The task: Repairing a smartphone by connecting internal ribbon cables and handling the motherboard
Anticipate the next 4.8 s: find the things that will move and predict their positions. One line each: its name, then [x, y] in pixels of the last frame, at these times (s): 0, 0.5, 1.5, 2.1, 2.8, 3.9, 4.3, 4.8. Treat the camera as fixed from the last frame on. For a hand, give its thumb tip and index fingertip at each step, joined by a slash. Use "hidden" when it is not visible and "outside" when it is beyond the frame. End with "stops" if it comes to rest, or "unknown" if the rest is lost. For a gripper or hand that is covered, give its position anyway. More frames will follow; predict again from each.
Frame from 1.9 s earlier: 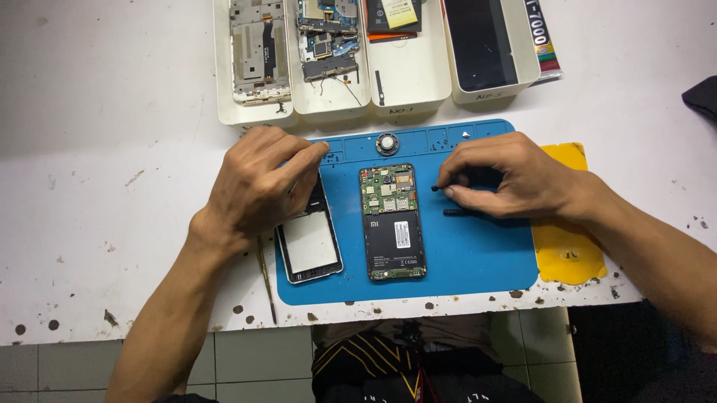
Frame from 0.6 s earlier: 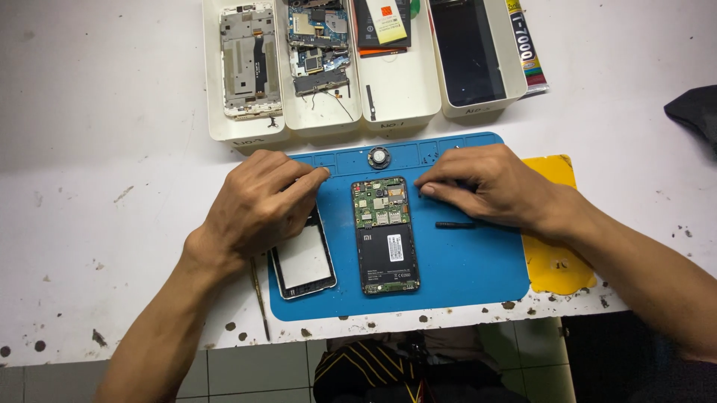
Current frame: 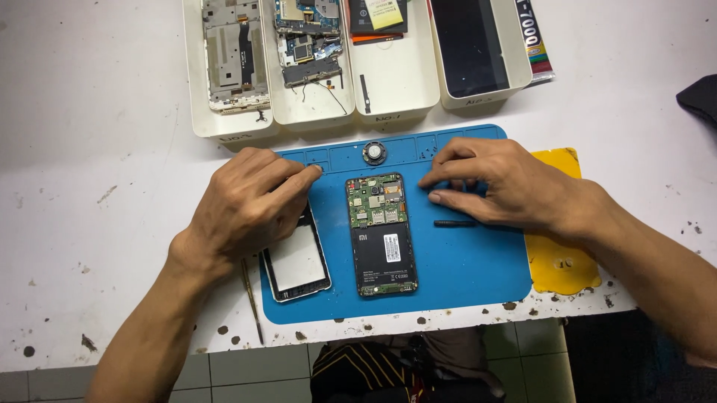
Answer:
left hand: [299, 173]/[316, 174] [237, 139]/[253, 134] [268, 155]/[280, 149] [285, 167]/[301, 163] [286, 168]/[301, 166] [371, 228]/[373, 182] [369, 230]/[375, 178] [370, 238]/[389, 163]
right hand: [434, 191]/[420, 183] [439, 183]/[424, 182] [426, 197]/[407, 175] [430, 191]/[413, 183] [437, 190]/[423, 193] [425, 202]/[417, 197] [426, 197]/[419, 194] [431, 194]/[417, 175]

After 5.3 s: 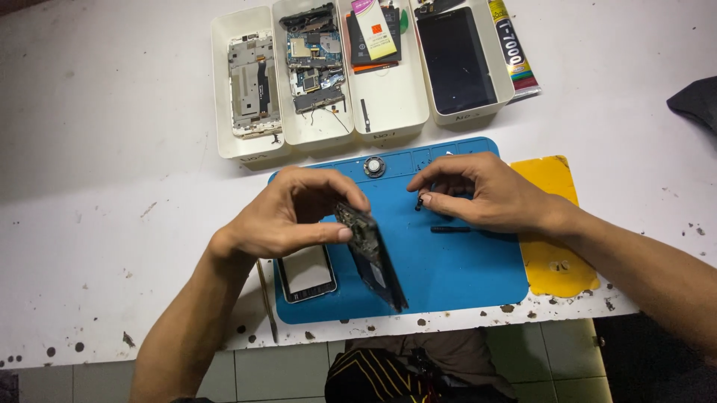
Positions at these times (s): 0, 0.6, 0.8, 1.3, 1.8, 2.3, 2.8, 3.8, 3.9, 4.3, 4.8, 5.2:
opened black smartphone with green motherboard: [372, 255] [332, 250] [335, 247] [368, 228] [379, 225] [391, 225] [392, 225] [392, 226] stops
tiny black flex cable component: [419, 203] [418, 203] [418, 203] [413, 198] [427, 199] [425, 190] [426, 191] [420, 189] [417, 187] [415, 189] [413, 192] [412, 194]
left hand: [352, 233]/[367, 209] [330, 212]/[311, 206] [332, 209]/[317, 201] [351, 210]/[361, 169] [367, 213]/[371, 164] [379, 215]/[380, 169] [381, 216]/[381, 173] [380, 219]/[381, 172] [381, 220]/[381, 175] [387, 227]/[384, 180] stops
right hand: [425, 198]/[410, 188] [424, 198]/[407, 189] [423, 198]/[407, 188] [424, 196]/[413, 192] [430, 193]/[426, 185] [433, 191]/[417, 171] [437, 192]/[426, 184] [427, 197]/[421, 180] [423, 193]/[416, 182] [420, 195]/[405, 191] [414, 200]/[411, 180] [411, 207]/[413, 183]

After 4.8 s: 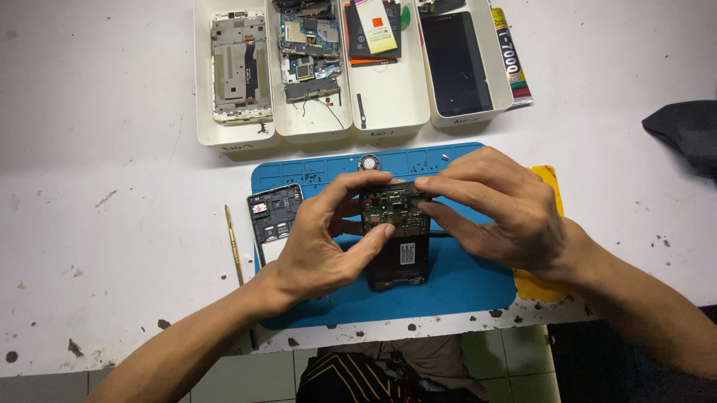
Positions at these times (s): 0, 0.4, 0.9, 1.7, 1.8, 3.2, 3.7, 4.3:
right hand: [421, 203]/[423, 182] [418, 210]/[424, 186] [419, 207]/[425, 181] [423, 202]/[434, 185] [422, 200]/[433, 185] [422, 203]/[432, 186] [425, 204]/[432, 190] [437, 202]/[427, 204]

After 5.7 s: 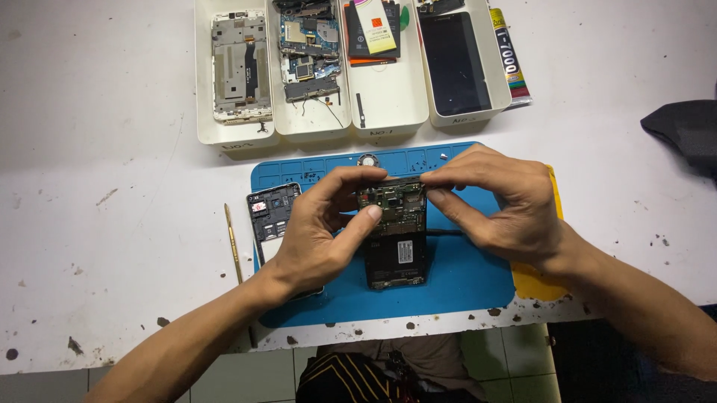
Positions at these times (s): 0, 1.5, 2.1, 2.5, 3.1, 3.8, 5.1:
opened black smartphone with green motherboard: [394, 232] [388, 228] [391, 228] [388, 228] [391, 229] [386, 243] [386, 245]
tiny black flex cable component: [423, 187] [426, 185] [425, 188] [420, 190] [417, 189] [411, 216] [410, 209]
left hand: [377, 211]/[384, 179] [363, 186]/[373, 161] [356, 185]/[374, 162] [384, 222]/[385, 165] [386, 226]/[387, 167] [377, 236]/[381, 182] [392, 243]/[382, 189]
right hand: [427, 194]/[424, 177] [433, 180]/[431, 174] [432, 184]/[426, 171] [431, 188]/[427, 178] [424, 189]/[414, 178] [416, 217]/[411, 213] [424, 199]/[418, 204]

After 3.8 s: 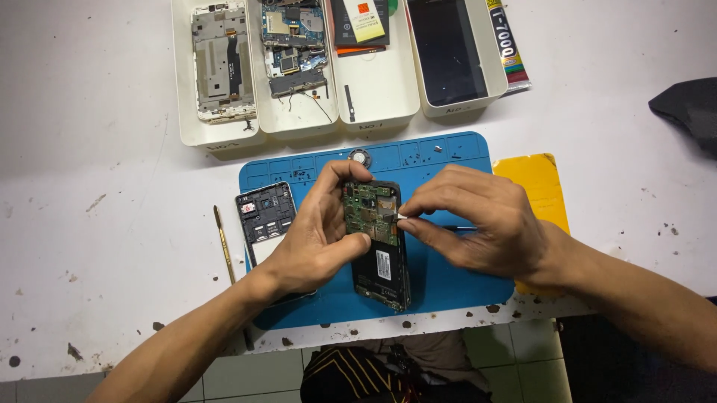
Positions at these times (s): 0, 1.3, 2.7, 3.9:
left hand: [368, 236]/[370, 180] [383, 244]/[371, 188] [374, 225]/[372, 180] [384, 226]/[395, 212]
right hand: [405, 218]/[400, 214] [413, 198]/[408, 203] [407, 201]/[400, 194] [410, 221]/[402, 227]

